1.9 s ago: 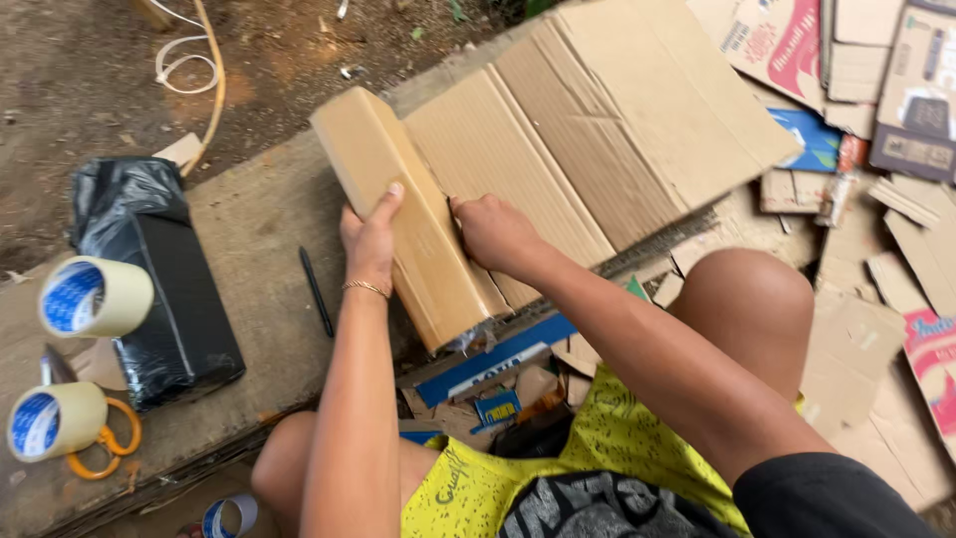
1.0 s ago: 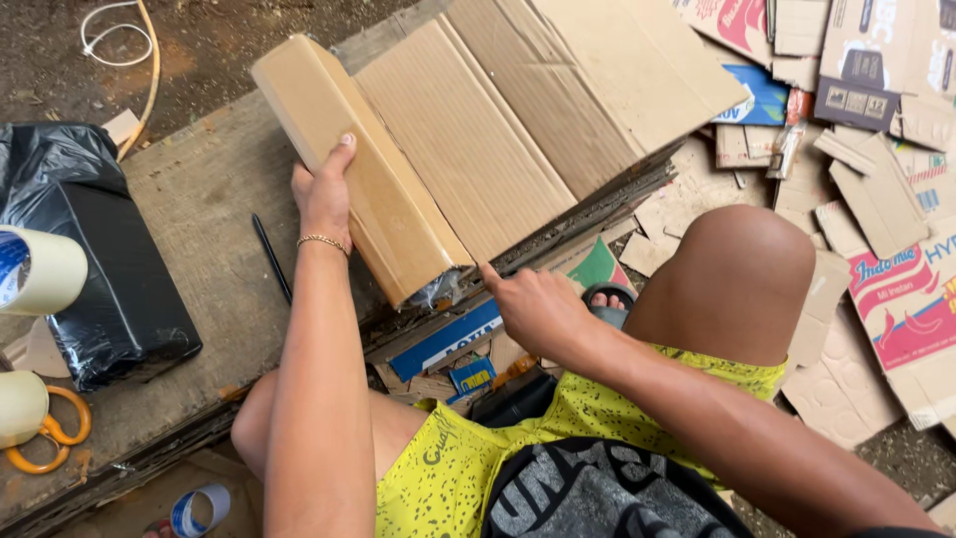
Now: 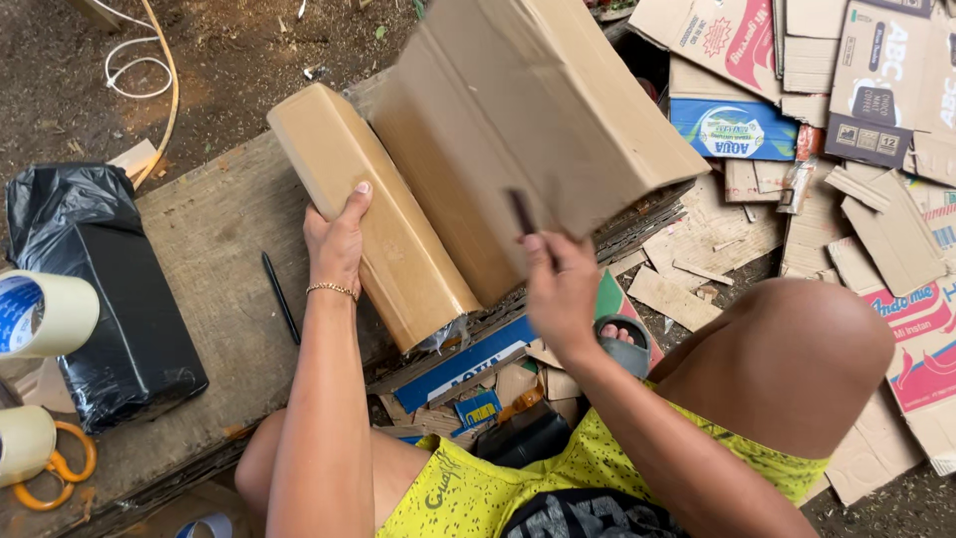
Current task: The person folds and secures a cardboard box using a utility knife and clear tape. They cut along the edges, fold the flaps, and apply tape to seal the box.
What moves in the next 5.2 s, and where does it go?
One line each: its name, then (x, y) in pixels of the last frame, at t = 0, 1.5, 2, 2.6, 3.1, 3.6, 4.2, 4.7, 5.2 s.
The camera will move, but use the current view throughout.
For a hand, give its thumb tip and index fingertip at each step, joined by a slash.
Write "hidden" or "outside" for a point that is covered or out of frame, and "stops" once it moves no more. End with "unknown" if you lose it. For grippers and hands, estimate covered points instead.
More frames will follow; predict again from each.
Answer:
long folded cardboard box: (372, 214) (374, 216) (392, 216) (395, 220) (415, 243) (435, 189) (438, 178) (419, 245) (424, 245)
large creased cardboard sheet: (530, 134) outside (789, 103) stops
utility knife blade: (523, 214) (935, 15) (529, 118) (564, 135) stops
left hand: (365, 185)/(345, 182) (362, 179)/(351, 176) (376, 180)/(362, 180) (382, 182)/(356, 185) (399, 208)/(371, 209) (391, 189)/(354, 194) (486, 214)/(402, 142) (411, 306)/(422, 198) (426, 312)/(392, 231)
right hand: (535, 241)/(524, 240) (890, 46)/(868, 41) (549, 134)/(555, 117) (491, 280)/(508, 302) (480, 314)/(489, 305) (479, 285)/(547, 233) (412, 346)/(469, 281) (500, 269)/(465, 184) (506, 248)/(462, 199)

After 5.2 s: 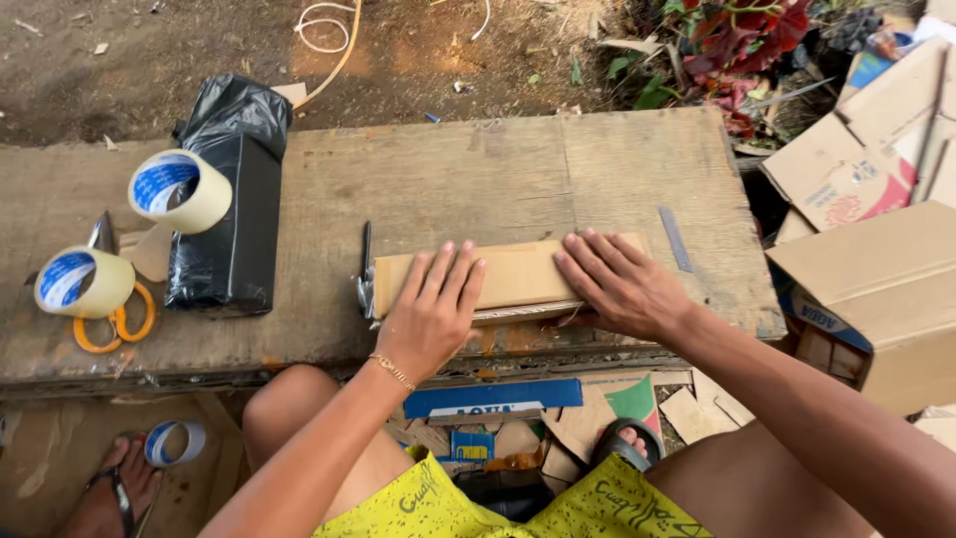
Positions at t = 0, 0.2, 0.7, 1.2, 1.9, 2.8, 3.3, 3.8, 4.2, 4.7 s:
long folded cardboard box: (508, 278) (510, 280) (509, 280) (509, 284) (508, 269) (505, 262) (483, 160) (478, 177) (626, 315) (614, 356)
left hand: (481, 336)/(489, 254) (480, 333)/(480, 264) (447, 329)/(452, 285) (451, 327)/(452, 294) (446, 309)/(448, 280) (497, 314)/(474, 240) (462, 172)/(485, 178) (443, 175)/(487, 162) (595, 334)/(544, 238) (557, 332)/(529, 256)
right hand: (577, 313)/(561, 253) (571, 320)/(566, 254) (568, 315)/(563, 254) (570, 320)/(562, 265) (513, 309)/(526, 232) (516, 266)/(514, 235) (599, 231)/(610, 184) (692, 222)/(696, 150) (620, 281)/(600, 202) (560, 283)/(585, 219)

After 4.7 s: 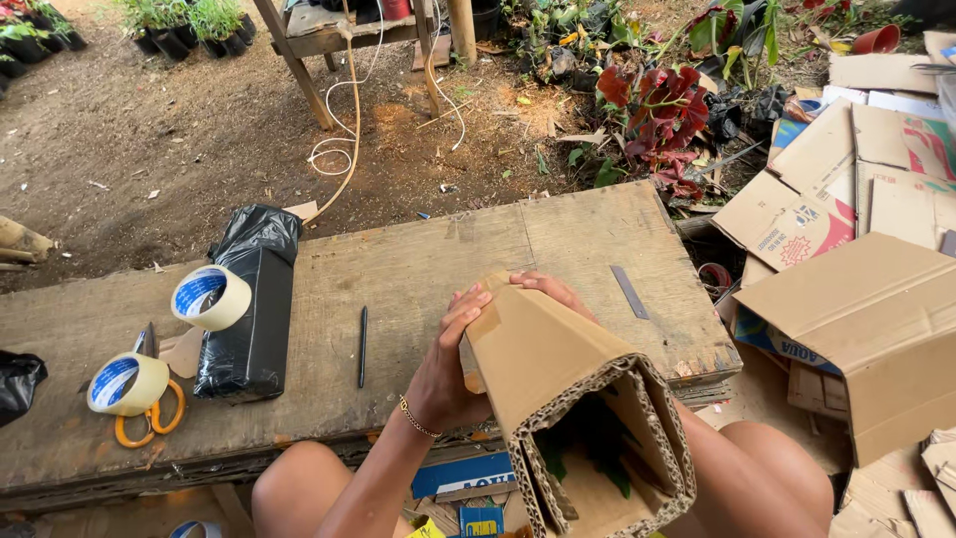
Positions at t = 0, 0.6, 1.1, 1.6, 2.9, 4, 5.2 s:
long folded cardboard box: (571, 396) (530, 349) (524, 345) (431, 299) (428, 336) (451, 332) (469, 324)
roll of clear tape: (211, 297) (211, 297) (211, 297) (211, 297) (211, 297) (211, 297) (247, 279)
left hand: (523, 381)/(480, 316) (527, 374)/(454, 309) (527, 394)/(468, 332) (479, 313)/(477, 309) (333, 322)/(312, 304) (447, 357)/(436, 290) (458, 348)/(449, 306)
right hand: (521, 339)/(531, 283) (531, 355)/(528, 290) (529, 365)/(531, 290) (523, 358)/(507, 273) (526, 343)/(475, 292) (472, 356)/(456, 303) (271, 277)/(284, 287)

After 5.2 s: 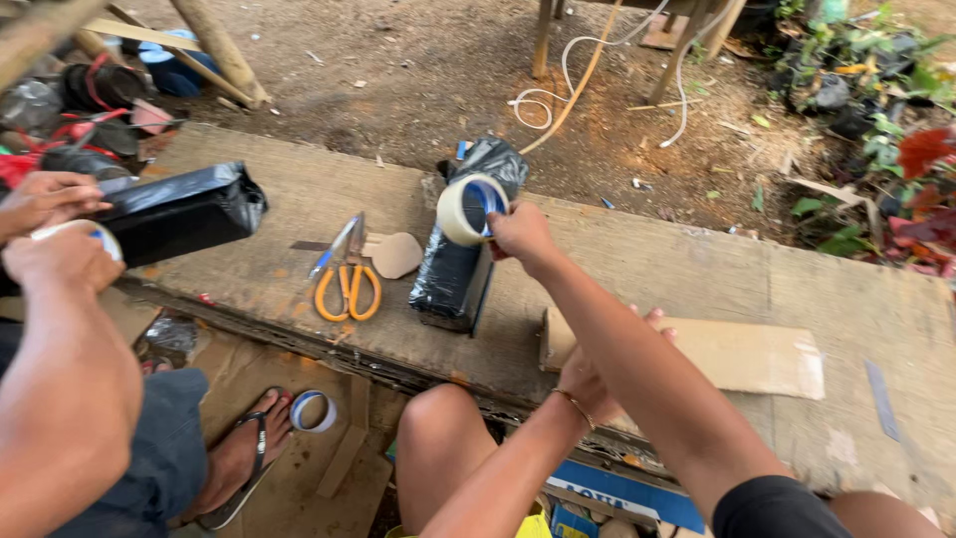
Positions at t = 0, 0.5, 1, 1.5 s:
long folded cardboard box: (683, 353) (656, 351) (668, 350) (668, 350)
roll of clear tape: (472, 209) (727, 315) (718, 311) (717, 278)
left hand: (662, 371)/(675, 327) (646, 390)/(656, 331) (675, 369)/(644, 310) (657, 274)/(677, 231)
right hand: (485, 215)/(487, 228) (717, 300)/(722, 277) (708, 310)/(718, 277) (698, 310)/(730, 273)

